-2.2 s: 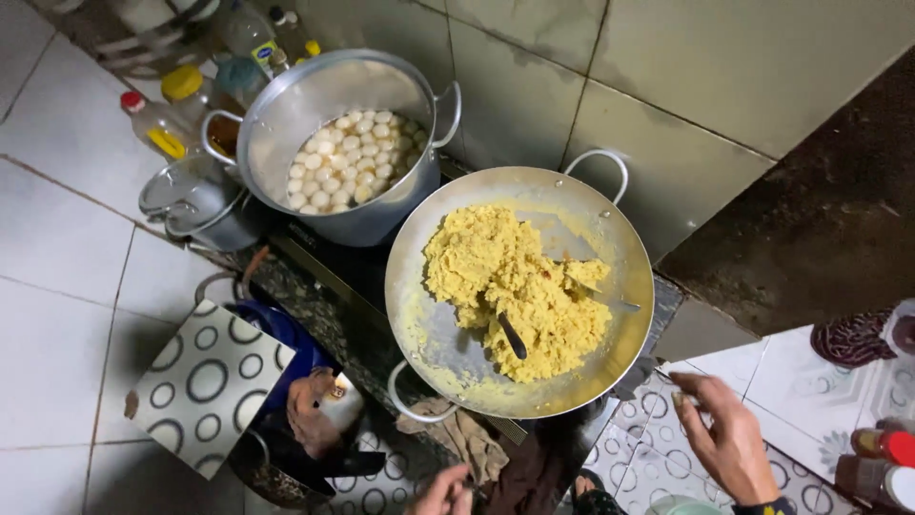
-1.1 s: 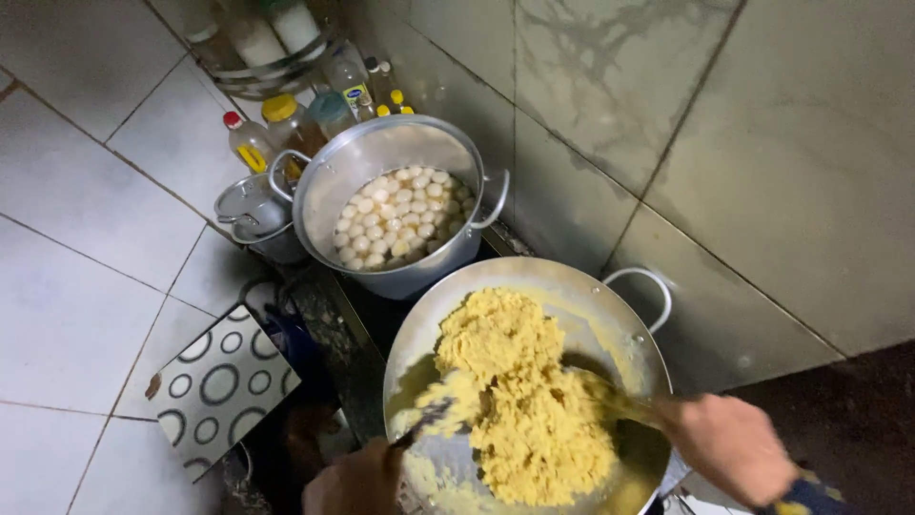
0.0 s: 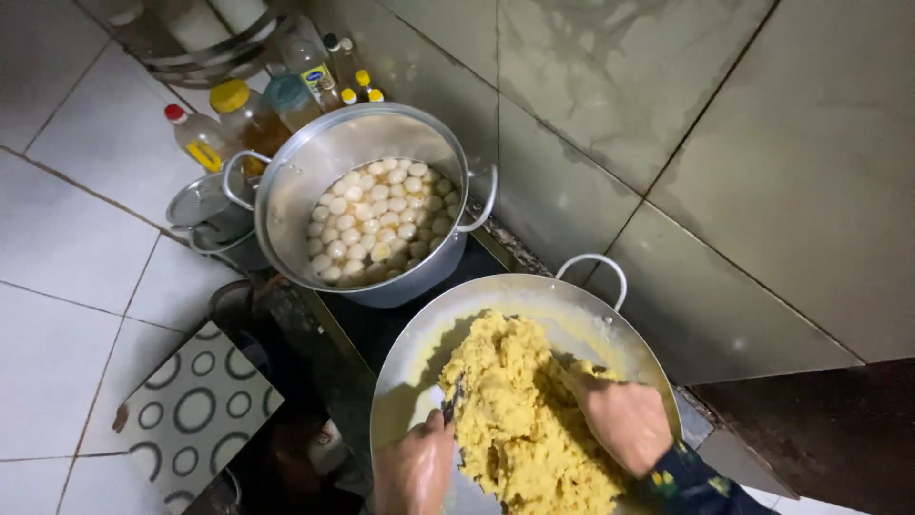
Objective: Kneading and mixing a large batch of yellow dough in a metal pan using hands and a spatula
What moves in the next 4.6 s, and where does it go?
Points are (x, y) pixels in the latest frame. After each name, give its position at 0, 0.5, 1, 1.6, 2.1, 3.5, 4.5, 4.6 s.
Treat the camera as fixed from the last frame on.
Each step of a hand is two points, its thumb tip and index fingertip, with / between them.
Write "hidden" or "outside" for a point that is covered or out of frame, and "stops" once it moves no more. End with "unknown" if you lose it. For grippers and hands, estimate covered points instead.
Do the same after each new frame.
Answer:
yellow dough: (526, 415) (523, 418) (528, 406) (518, 400) (511, 402) (509, 394) (504, 403) (507, 402)
black-handled spatula: (452, 403) hidden hidden (394, 393) (387, 465) (466, 396) (448, 430) (468, 397)
dough-coated metal spatula: (563, 372) (561, 350) (598, 367) (609, 385) (641, 393) (574, 389) hidden hidden
wide two-handled metal pan: (526, 422) (526, 422) (523, 407) (512, 399) stops
right hand: (603, 403)/(615, 420) (580, 370)/(595, 376) (610, 374)/(631, 378) (642, 401)/(660, 425) (683, 412)/(695, 415) (594, 411)/(621, 427) (539, 346)/(552, 362) (533, 345)/(548, 368)

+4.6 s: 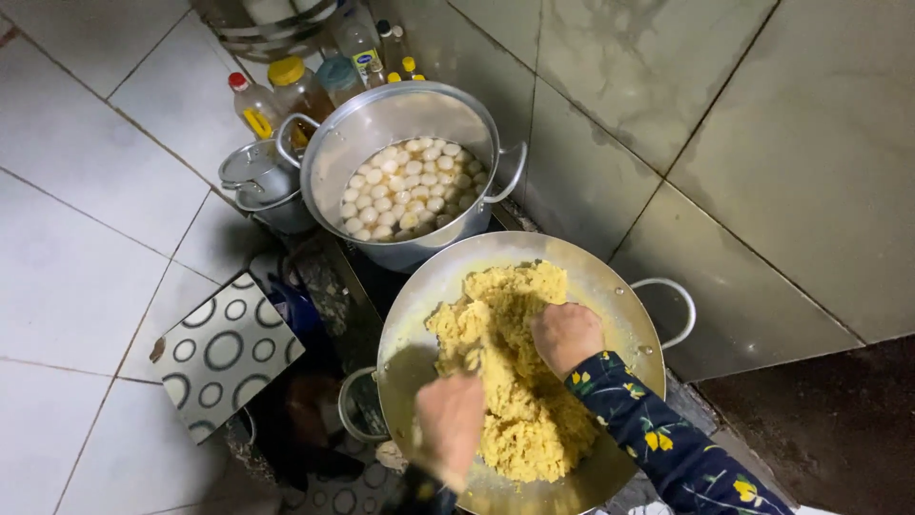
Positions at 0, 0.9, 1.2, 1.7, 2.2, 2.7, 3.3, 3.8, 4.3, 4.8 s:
dough-coated metal spatula: hidden (585, 438) (545, 402) (541, 370) hidden hidden hidden hidden hidden hidden
left hand: (463, 406)/(455, 420) (490, 344)/(483, 353) (476, 334)/(479, 350) (481, 340)/(480, 358) (479, 330)/(484, 346) (481, 318)/(485, 335) (482, 316)/(487, 333) (477, 317)/(484, 333) stops
right hand: (545, 323)/(557, 346) (590, 466)/(573, 433) (555, 420)/(566, 446) (556, 394)/(569, 411) (545, 349)/(553, 366) (539, 335)/(557, 358) (539, 337)/(556, 358) (536, 330)/(556, 352) (535, 327)/(557, 350) (539, 334)/(560, 356)

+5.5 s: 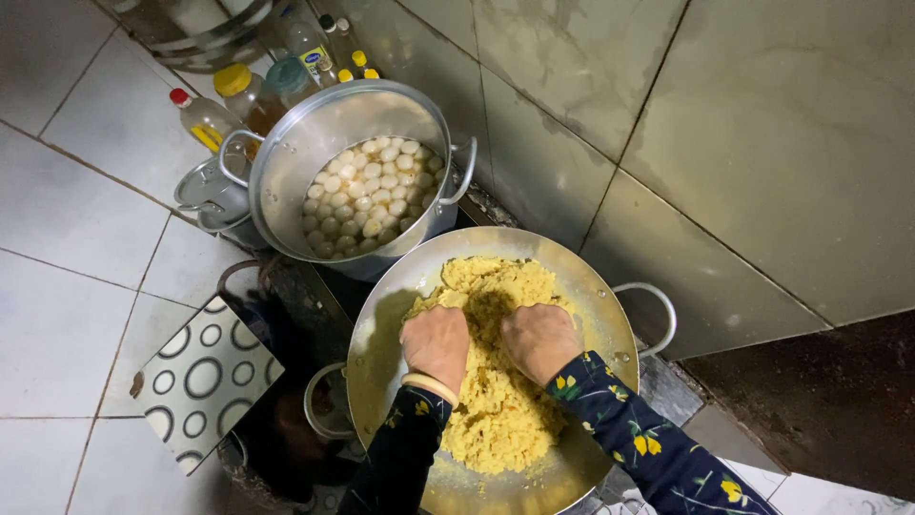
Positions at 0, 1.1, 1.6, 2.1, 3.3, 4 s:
left hand: (444, 327)/(452, 341) (438, 324)/(447, 339) (438, 325)/(446, 340) (435, 326)/(443, 341) (440, 329)/(437, 343) (445, 354)/(436, 370)

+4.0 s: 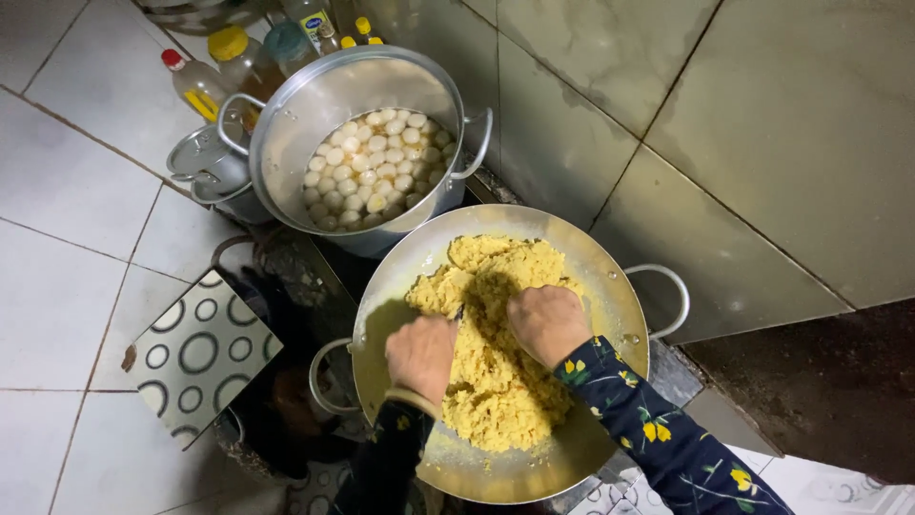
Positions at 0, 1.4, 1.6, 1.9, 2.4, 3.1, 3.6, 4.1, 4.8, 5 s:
black-handled spatula: (459, 315) (456, 407) (452, 412) (426, 324) (435, 356) (389, 351) (439, 368) (469, 398) (443, 409) (419, 435)
dough-coated metal spatula: hidden (565, 396) (563, 405) (578, 319) (524, 361) (599, 325) (585, 343) (572, 403) (595, 383) (598, 380)
left hand: (453, 332)/(443, 348) (448, 420)/(441, 435) (447, 420)/(436, 436) (409, 342)/(401, 359) (436, 371)/(423, 384) (387, 370)/(395, 363) (433, 382)/(422, 391) (483, 427)/(463, 400) (436, 425)/(424, 439) (403, 453)/(409, 462)
right hand: (523, 319)/(541, 336) (574, 412)/(585, 424) (570, 412)/(576, 425) (603, 338)/(609, 350) (516, 367)/(536, 348) (627, 333)/(623, 355) (604, 347)/(623, 371) (592, 436)/(595, 421) (608, 404)/(620, 406) (631, 416)/(650, 431)

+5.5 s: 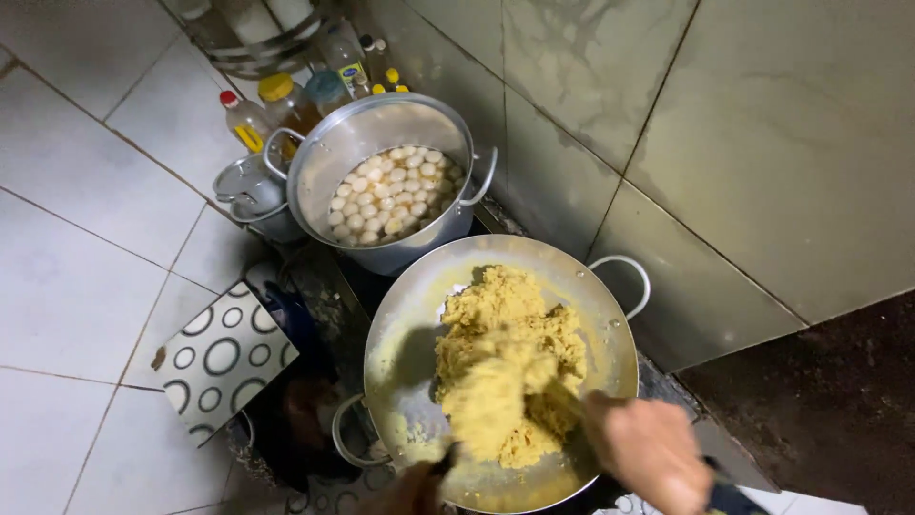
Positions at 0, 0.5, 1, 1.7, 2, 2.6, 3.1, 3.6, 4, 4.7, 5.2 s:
yellow dough: (509, 365) (512, 360) (510, 359) (506, 361) (512, 374) (506, 378) (514, 365) (523, 351) stops
black-handled spatula: (450, 452) (463, 402) (400, 359) (449, 330) (437, 376) (442, 383) (445, 387) (460, 375) (456, 369) (458, 355) (465, 350)
dough-coated metal spatula: (563, 396) (536, 437) (599, 333) (541, 322) (550, 343) (617, 366) (502, 292) (492, 309) (587, 286) (532, 275) (527, 282)
wide two-handled metal pan: (500, 375) (500, 375) (503, 363) (509, 366) (509, 370) (505, 370) (518, 375) (525, 362) (522, 362) stops
left hand: (450, 466)/(448, 458) (455, 418)/(449, 435) (379, 383)/(375, 389) (447, 348)/(439, 340) (433, 399)/(421, 402) unknown
right hand: (603, 429)/(609, 436) (586, 494)/(584, 460) (620, 341)/(632, 358) (565, 331)/(562, 340) (597, 367)/(586, 361) (672, 400)/(679, 407) (523, 305)/(540, 312) (538, 319)/(547, 333) (608, 299)/(634, 320) (555, 293)/(567, 302) (546, 310)/(566, 316)

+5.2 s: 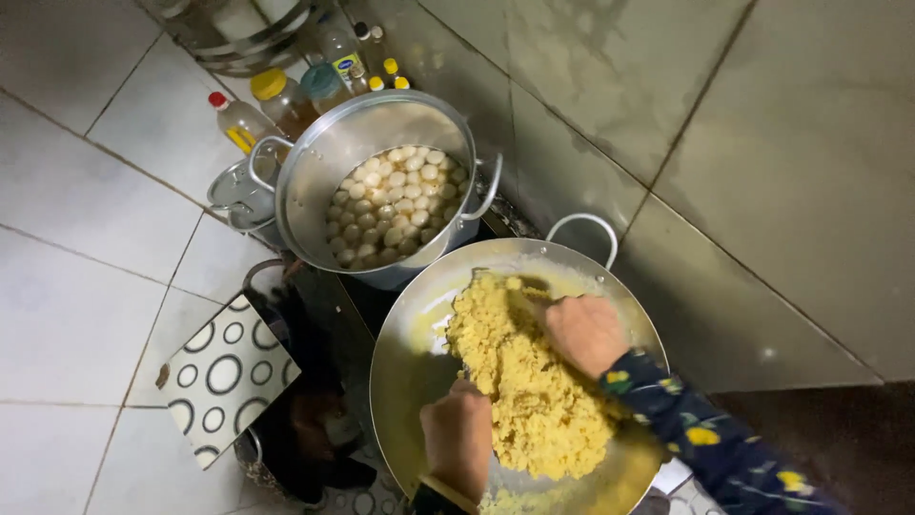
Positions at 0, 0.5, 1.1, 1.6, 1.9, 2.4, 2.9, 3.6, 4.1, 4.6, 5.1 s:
yellow dough: (535, 378) (527, 378) (528, 379) (532, 379) (528, 377) (530, 380) (518, 385) (517, 385) (528, 386) (519, 388) (519, 386)
black-handled spatula: (466, 375) (458, 380) (466, 370) (469, 364) (468, 358) (466, 367) (447, 423) (452, 392) (455, 384) (429, 459) (447, 418)
dough-coated metal spatula: (532, 300) (528, 295) (521, 307) (496, 292) (481, 302) (532, 337) (517, 350) (552, 382) (582, 411) (577, 386) (586, 363)
left hand: (459, 403)/(452, 416) (468, 414)/(452, 420) (482, 405)/(450, 396) (480, 405)/(462, 401) (478, 396)/(465, 401) (457, 402)/(456, 378) (438, 439)/(438, 424) (451, 412)/(450, 430) (472, 402)/(459, 436) (423, 490)/(420, 476) (448, 438)/(440, 454)
right hand: (553, 332)/(575, 339) (529, 303)/(558, 318) (558, 326)/(575, 330) (521, 321)/(535, 330) (508, 325)/(524, 337) (569, 372)/(583, 377) (545, 365)/(555, 376) (520, 348)/(531, 362) (617, 468)/(642, 473) (638, 431)/(649, 436) (619, 389)/(627, 391)

